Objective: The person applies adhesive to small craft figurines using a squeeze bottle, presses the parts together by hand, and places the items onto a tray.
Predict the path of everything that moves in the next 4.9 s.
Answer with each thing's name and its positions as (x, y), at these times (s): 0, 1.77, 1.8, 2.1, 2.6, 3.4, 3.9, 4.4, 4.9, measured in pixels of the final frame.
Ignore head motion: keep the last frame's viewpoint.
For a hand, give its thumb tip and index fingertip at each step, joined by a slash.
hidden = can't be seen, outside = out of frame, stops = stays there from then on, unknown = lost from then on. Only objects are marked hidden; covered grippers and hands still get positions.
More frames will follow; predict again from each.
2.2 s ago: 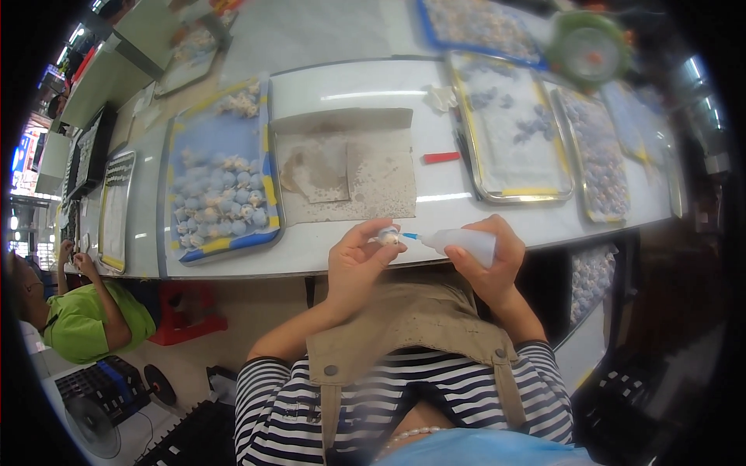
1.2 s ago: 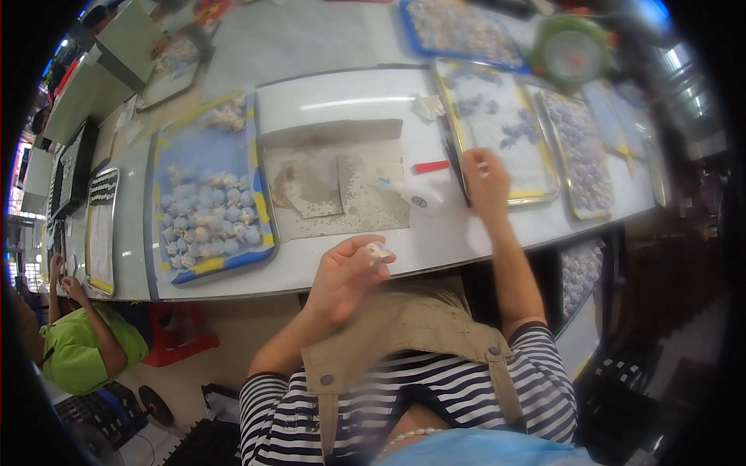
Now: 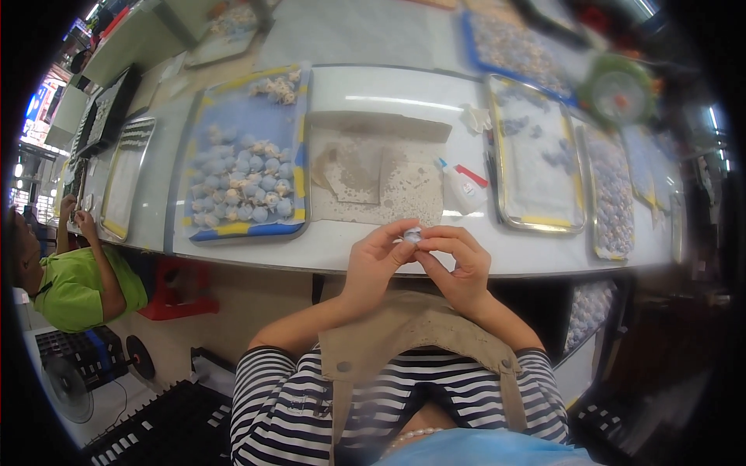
small blue-haired figurine head: (411, 236) (443, 254) (446, 255) (464, 254) (417, 252) hidden hidden hidden hidden
small pale blue hair piece: (414, 234) (446, 252) (449, 253) (467, 252) (420, 251) hidden hidden hidden hidden
left hand: (410, 243)/(413, 221) (437, 266)/(447, 242) (439, 266)/(450, 244) (459, 263)/(466, 244) (415, 261)/(423, 240) (222, 117)/(223, 101) (217, 110)/(219, 104) (198, 118)/(203, 107) (186, 124)/(193, 111)
right hand: (423, 253)/(425, 240) (451, 262)/(434, 227) (453, 263)/(436, 228) (474, 260)/(455, 232) (427, 255)/(409, 230) (355, 245)/(348, 238) (319, 211)/(311, 207) (239, 87)/(234, 88) (222, 104)/(221, 101)

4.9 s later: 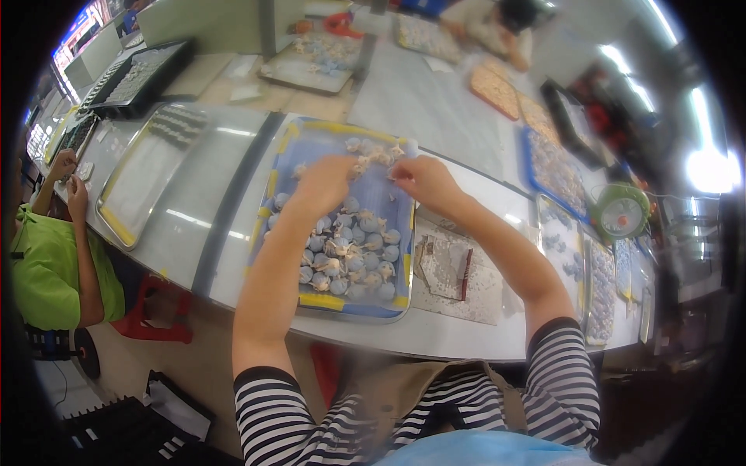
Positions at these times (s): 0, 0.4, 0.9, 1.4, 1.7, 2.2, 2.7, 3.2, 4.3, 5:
left hand: (344, 176)/(354, 164) (346, 170)/(360, 156) (347, 169)/(360, 161) (358, 171)/(370, 166) (359, 171)/(367, 169) (345, 147)/(350, 140) (354, 141)/(352, 133) (379, 146)/(376, 137) unknown
right hand: (403, 179)/(398, 173) (401, 197)/(398, 191) (405, 191)/(392, 177) (419, 165)/(405, 151) (411, 168)/(399, 155) (431, 147)/(415, 141) (476, 175)/(470, 170) (521, 177)/(504, 176) (518, 191)/(512, 182) (522, 191)/(512, 183)

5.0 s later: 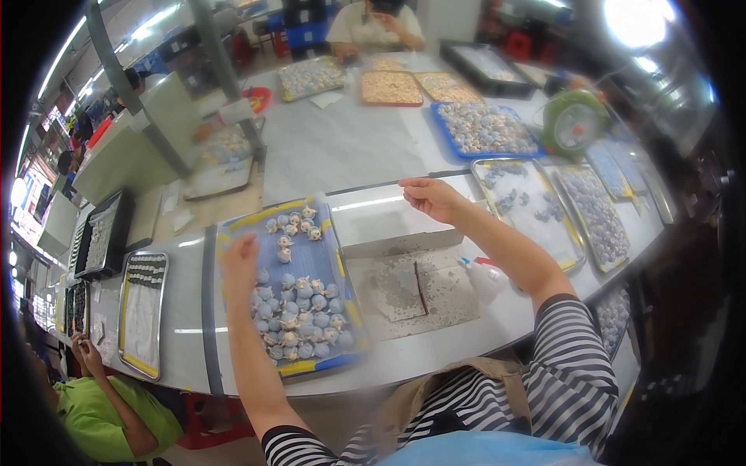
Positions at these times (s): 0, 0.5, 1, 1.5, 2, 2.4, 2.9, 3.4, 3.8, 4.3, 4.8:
left hand: (254, 245)/(251, 236) (258, 245)/(254, 237) (258, 246)/(255, 237) (259, 247)/(256, 238) (261, 254)/(257, 246) (263, 259)/(259, 250) (277, 264)/(271, 255) (262, 249)/(259, 238) (269, 233)/(266, 223) (279, 228)/(275, 216) (280, 230)/(277, 218)
right hand: (410, 189)/(400, 185) (419, 184)/(411, 180) (417, 183)/(408, 178) (434, 162)/(431, 153) (460, 170)/(455, 162) (461, 182)/(457, 174) (477, 197)/(468, 193) (420, 150)/(411, 150) (398, 115)/(389, 117) (399, 119)/(389, 121) (399, 126)/(392, 128)

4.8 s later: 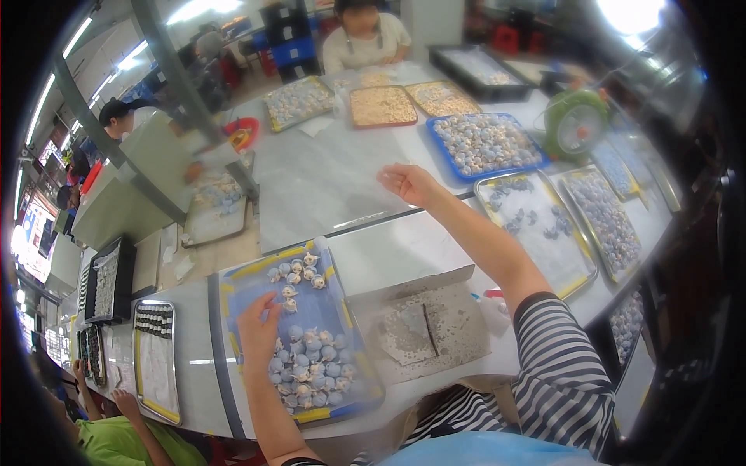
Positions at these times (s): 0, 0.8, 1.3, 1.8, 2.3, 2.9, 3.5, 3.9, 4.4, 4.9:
left hand: (277, 309)/(272, 295) (280, 310)/(275, 296) (282, 308)/(276, 295) (282, 305)/(277, 292) (281, 304)/(277, 291) (267, 313)/(258, 296) (270, 318)/(263, 304) (273, 316)/(267, 301) (274, 317)/(268, 299) (214, 312)/(208, 302)
right hand: (394, 166)/(386, 169) (394, 202)/(390, 205) (396, 204)/(387, 207) (398, 203)/(389, 207) (393, 97)/(388, 106) (318, 226)/(316, 224) (301, 258)/(287, 266) (304, 262)/(286, 271) (299, 260)/(281, 272) (290, 273)/(277, 278)

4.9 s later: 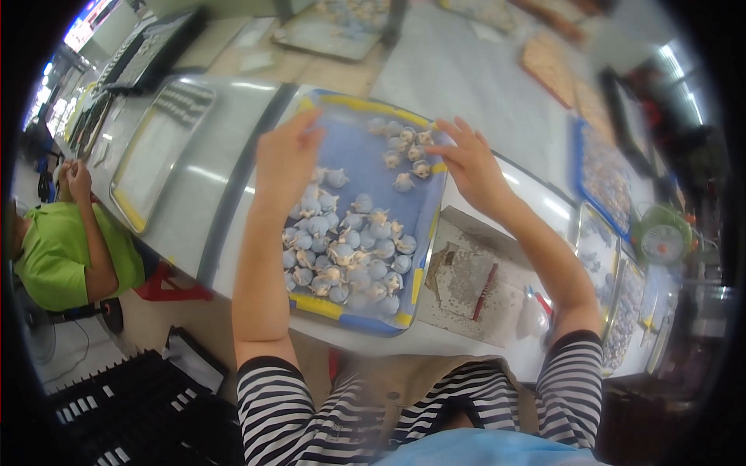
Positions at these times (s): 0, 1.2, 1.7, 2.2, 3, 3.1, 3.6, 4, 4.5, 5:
white squeeze glue bottle with blue tip: (534, 315) (534, 315) (534, 315) (534, 315) (534, 315) (534, 315) (534, 315) (536, 330) (526, 334) (539, 373)
small blue-haired figurine head: (403, 182) (403, 182) (403, 182) (403, 182) (396, 175) (373, 195) (388, 281) (457, 346) (464, 340) (470, 348)
left hand: (320, 132)/(317, 114) (353, 187)/(349, 164) (378, 300)/(385, 266) (384, 297)/(381, 289) (431, 236)/(437, 224) (424, 271)/(430, 252) (468, 386)/(474, 371) (505, 413)/(510, 398) (515, 405)/(521, 387) (526, 399)/(532, 380)
right hand: (454, 157)/(432, 150) (450, 383)/(444, 382) (467, 390)/(466, 388) (471, 386)/(470, 384) (477, 389)/(477, 389) (479, 393)/(480, 392) (512, 405)/(512, 405) (572, 375)/(579, 365) (546, 373)/(558, 362) (563, 401)/(570, 391)

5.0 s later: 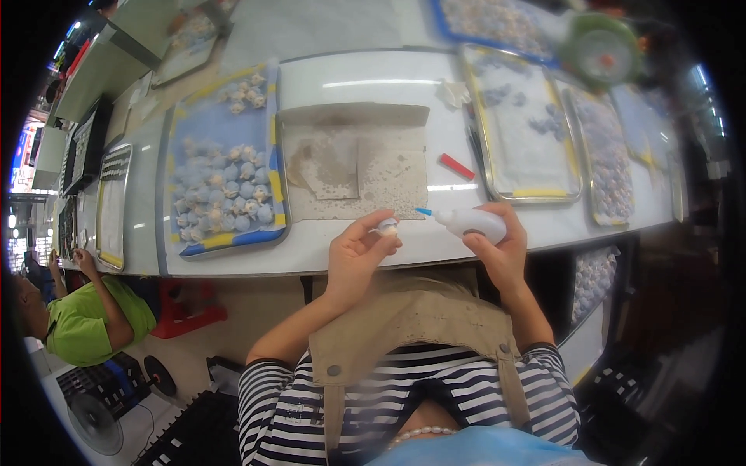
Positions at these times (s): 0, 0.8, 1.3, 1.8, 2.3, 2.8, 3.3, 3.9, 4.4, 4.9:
white squeeze glue bottle with blue tip: (471, 224) (448, 245) (461, 240) (461, 212) (401, 161) stops
small blue-haired figurine head: (388, 228) (385, 230) (383, 230) (380, 225) (371, 218) (395, 223) (378, 223) (395, 224) (400, 234) (399, 238)
small pale blue hair piece: hidden hidden hidden hidden hidden hidden hidden (385, 225) (401, 235) (411, 233)
right hand: (467, 232)/(478, 215) (423, 247)/(444, 231) (451, 240)/(470, 227) (444, 215)/(459, 197) (469, 126)/(467, 120) (511, 115)/(505, 104) (502, 130)/(497, 122) (402, 229)/(395, 222) (415, 242)/(415, 229) (429, 246)/(427, 236)

